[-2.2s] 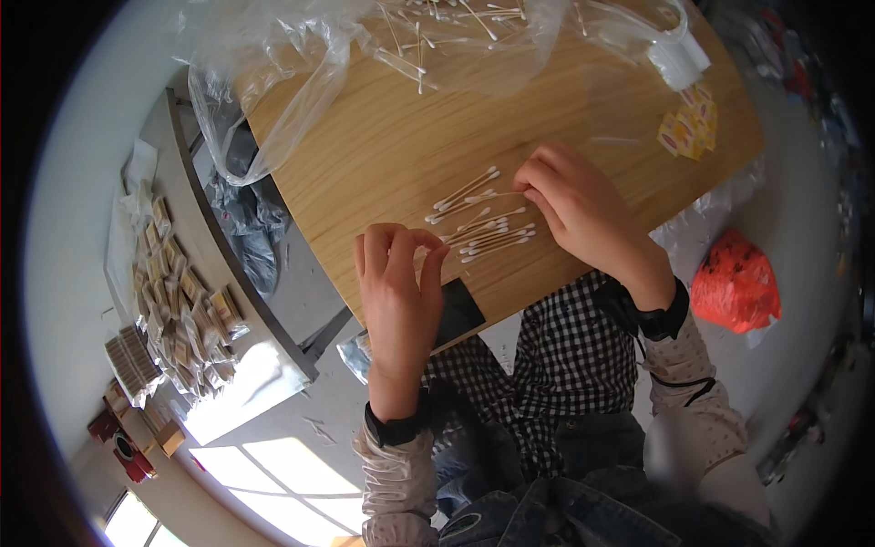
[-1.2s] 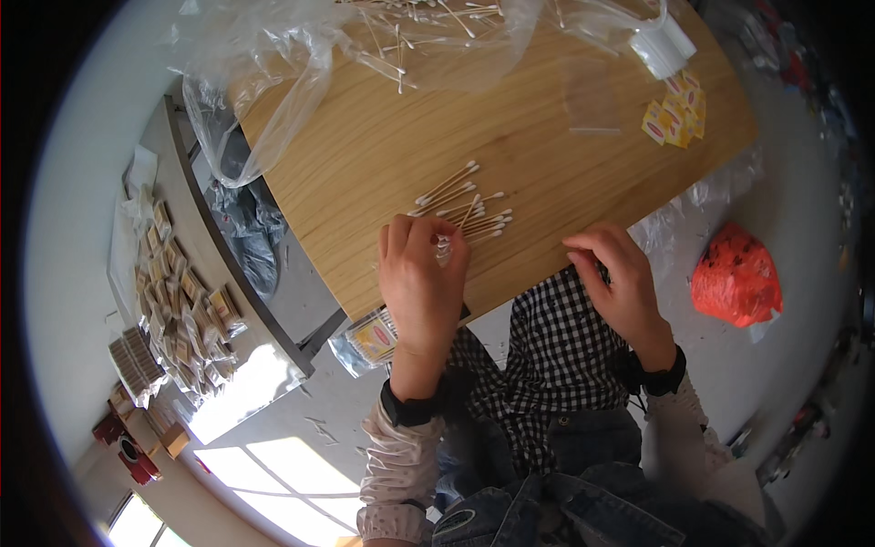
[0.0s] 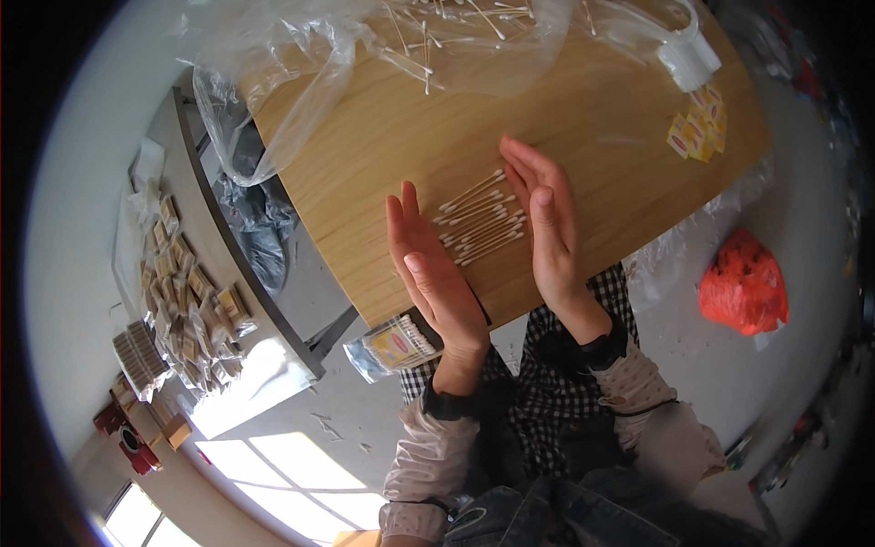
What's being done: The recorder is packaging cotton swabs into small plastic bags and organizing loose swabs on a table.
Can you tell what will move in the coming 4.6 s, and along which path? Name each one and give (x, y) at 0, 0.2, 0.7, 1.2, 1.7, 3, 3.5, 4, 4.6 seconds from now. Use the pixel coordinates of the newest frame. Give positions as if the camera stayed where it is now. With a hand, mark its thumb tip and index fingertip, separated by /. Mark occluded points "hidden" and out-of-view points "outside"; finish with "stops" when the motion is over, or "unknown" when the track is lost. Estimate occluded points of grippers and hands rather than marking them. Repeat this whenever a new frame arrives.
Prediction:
bunch of cotton swabs: (480, 223) (481, 219) (485, 223) (489, 227) (498, 221) (501, 224) (500, 223) (505, 231) (506, 235)
left hand: (405, 251)/(386, 194) (397, 242)/(387, 180) (410, 250)/(408, 177) (478, 281)/(386, 218) (556, 270)/(474, 197) (555, 265)/(472, 194) (553, 263)/(474, 194) stops
right hand: (546, 182)/(520, 140) (543, 158)/(512, 122) (553, 186)/(511, 143) (586, 185)/(572, 152) (560, 219)/(547, 239) (555, 214)/(536, 212) (552, 212)/(530, 204) (537, 204)/(524, 196) (530, 201)/(521, 194)

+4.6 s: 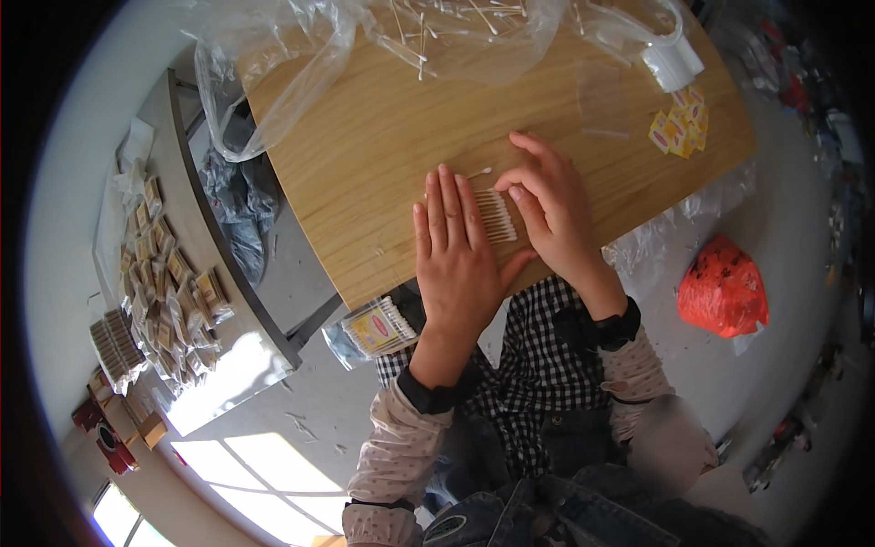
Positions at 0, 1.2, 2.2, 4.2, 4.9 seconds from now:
bunch of cotton swabs: (489, 219) (481, 240) (447, 249) (385, 322) (383, 321)
small plastic bag with yellow label: (369, 332) (369, 332) (369, 332) (387, 308) (370, 331)
left hand: (531, 246)/(459, 178) (417, 256)/(403, 193) (403, 254)/(402, 193) (351, 277)/(361, 288) (333, 275)/(323, 268)
right hand: (513, 187)/(505, 180) (540, 194)/(494, 172) (439, 216)/(423, 171) (365, 280)/(349, 233) (494, 171)/(492, 138)

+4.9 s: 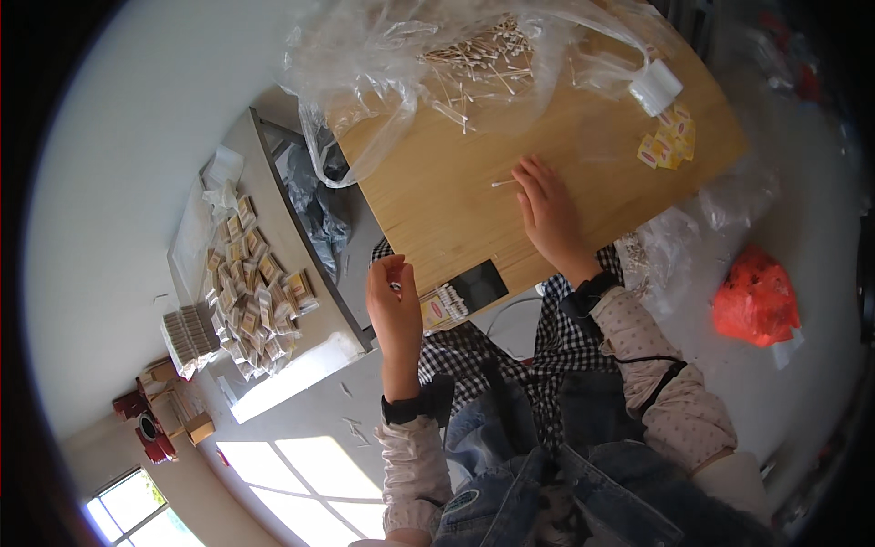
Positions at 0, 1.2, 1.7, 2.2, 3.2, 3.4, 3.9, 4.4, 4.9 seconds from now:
left hand: (408, 268)/(400, 264) (435, 320)/(427, 318) (433, 321)/(428, 318) (413, 323)/(402, 318) (419, 283)/(425, 299) (419, 283)/(425, 298) (417, 285)/(425, 299) (369, 294)/(369, 301) (468, 86)/(468, 69)
right hand: (524, 194)/(520, 170) (463, 295)/(443, 262) (462, 298)/(438, 269) (470, 277)/(458, 245) (484, 300)/(482, 281) (481, 302)/(477, 284) (457, 292)/(448, 262) (523, 219)/(524, 191) (546, 190)/(551, 166)

